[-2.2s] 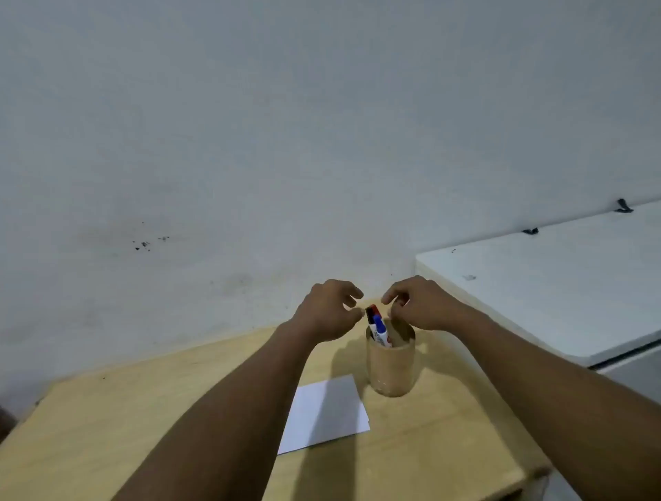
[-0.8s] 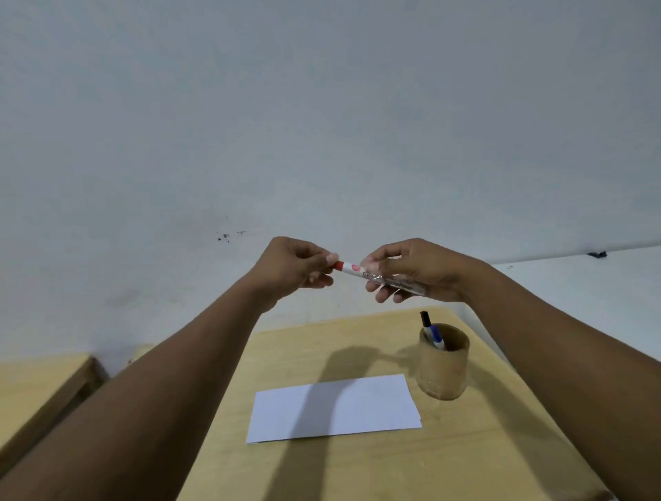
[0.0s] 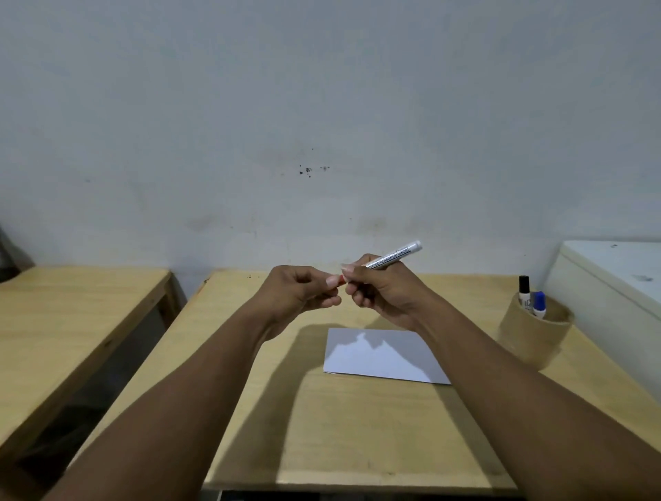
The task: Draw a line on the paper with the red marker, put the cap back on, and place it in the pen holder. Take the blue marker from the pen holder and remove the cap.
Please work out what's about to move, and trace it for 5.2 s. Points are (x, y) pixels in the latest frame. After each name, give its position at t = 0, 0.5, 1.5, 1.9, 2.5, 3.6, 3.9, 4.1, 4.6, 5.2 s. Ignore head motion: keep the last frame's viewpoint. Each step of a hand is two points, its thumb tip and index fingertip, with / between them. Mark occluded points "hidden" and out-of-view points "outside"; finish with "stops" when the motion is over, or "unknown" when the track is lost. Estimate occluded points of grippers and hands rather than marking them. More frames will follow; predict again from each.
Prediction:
red marker: (384, 261) (376, 300) (362, 310) (413, 272) (497, 266) (548, 313) stops
red marker cap: (340, 280) (324, 319) (317, 330) (327, 294) (447, 270) (551, 307) stops
blue marker: (538, 314) (538, 314) (538, 314) (538, 314) (538, 314) (535, 297) (535, 293) (510, 250) (381, 260) (373, 279)
blue marker cap: (539, 301) (539, 301) (539, 301) (539, 301) (539, 301) (530, 273) (527, 266) (489, 217) (338, 262) (313, 293)
left hand: (337, 281)/(337, 290) (324, 322)/(324, 320) (320, 332)/(320, 327) (328, 293)/(325, 291) (445, 270)/(446, 272) (537, 297)/(537, 289) (531, 258)/(528, 259) (492, 207)/(485, 213) (338, 253)/(341, 265) (309, 291)/(316, 300)
right hand: (342, 268)/(353, 275) (346, 309)/(348, 309) (336, 322)/(338, 327) (382, 270)/(384, 276) (458, 259)/(459, 268) (569, 304)/(552, 298) (562, 286)/(548, 278) (518, 248)/(510, 241) (386, 257)/(378, 258) (352, 278)/(347, 282)

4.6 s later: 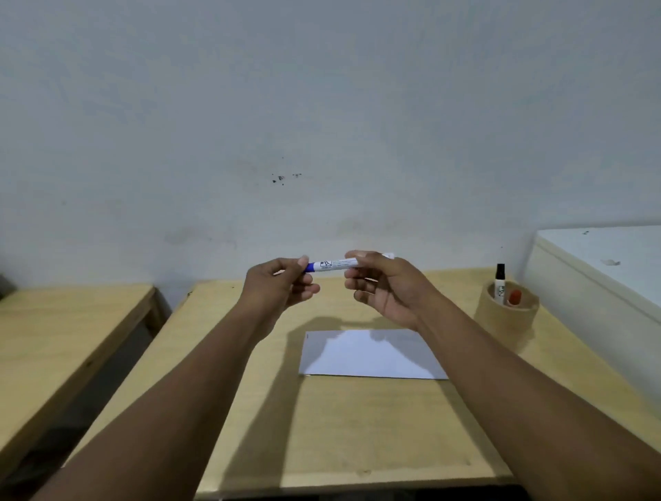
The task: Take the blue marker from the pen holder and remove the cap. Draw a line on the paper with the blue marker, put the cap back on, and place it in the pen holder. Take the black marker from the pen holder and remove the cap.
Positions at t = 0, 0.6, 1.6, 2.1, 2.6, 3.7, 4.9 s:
blue marker: (349, 262) (344, 281) (338, 317) (371, 282) (446, 257) (507, 266) (521, 304)
blue marker cap: (308, 268) (286, 299) (286, 331) (288, 319) (383, 258) (502, 236) (530, 297)
black marker: (499, 290) (499, 290) (499, 290) (499, 290) (499, 290) (499, 290) (450, 236)
black marker cap: (500, 271) (500, 271) (500, 271) (500, 271) (500, 271) hidden (429, 206)
left hand: (306, 259)/(311, 270) (283, 298)/(290, 306) (291, 332)/(291, 327) (292, 319)/(293, 319) (377, 260)/(379, 260) (499, 235)/(498, 233) (431, 199)/(426, 202)
right hand: (352, 259)/(346, 261) (325, 282)/(320, 286) (309, 329)/(318, 335) (341, 276)/(347, 281) (428, 249)/(423, 258) (513, 284)/(512, 281) (455, 235)/(450, 233)

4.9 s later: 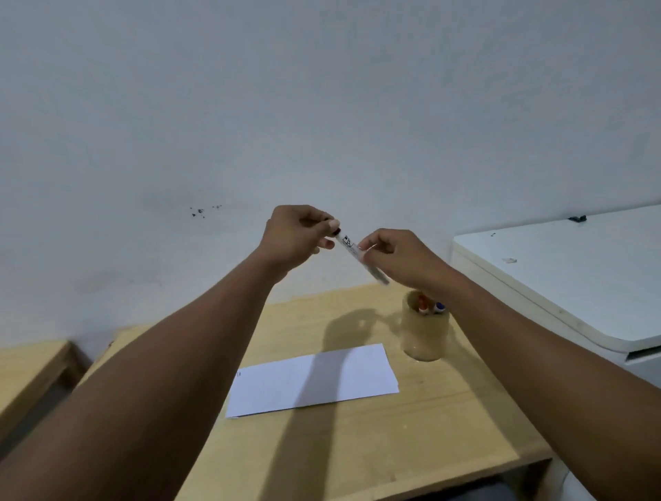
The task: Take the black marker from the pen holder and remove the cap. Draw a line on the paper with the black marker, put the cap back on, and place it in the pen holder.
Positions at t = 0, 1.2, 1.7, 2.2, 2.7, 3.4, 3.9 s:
black marker: (360, 256) (278, 321) (272, 347) (276, 340) (327, 279) (398, 258) (407, 280)
black marker cap: (335, 230) (198, 365) (207, 373) (209, 375) (258, 300) (355, 263) (388, 256)
left hand: (336, 223)/(333, 226) (192, 360)/(195, 375) (212, 374)/(207, 376) (215, 377)/(213, 375) (252, 301)/(256, 303) (352, 262)/(354, 267) (386, 254)/(387, 249)
right hand: (363, 255)/(360, 253) (261, 325)/(247, 330) (241, 363)/(251, 368) (244, 352)/(252, 357) (318, 276)/(311, 286) (380, 248)/(377, 260) (425, 287)/(424, 291)

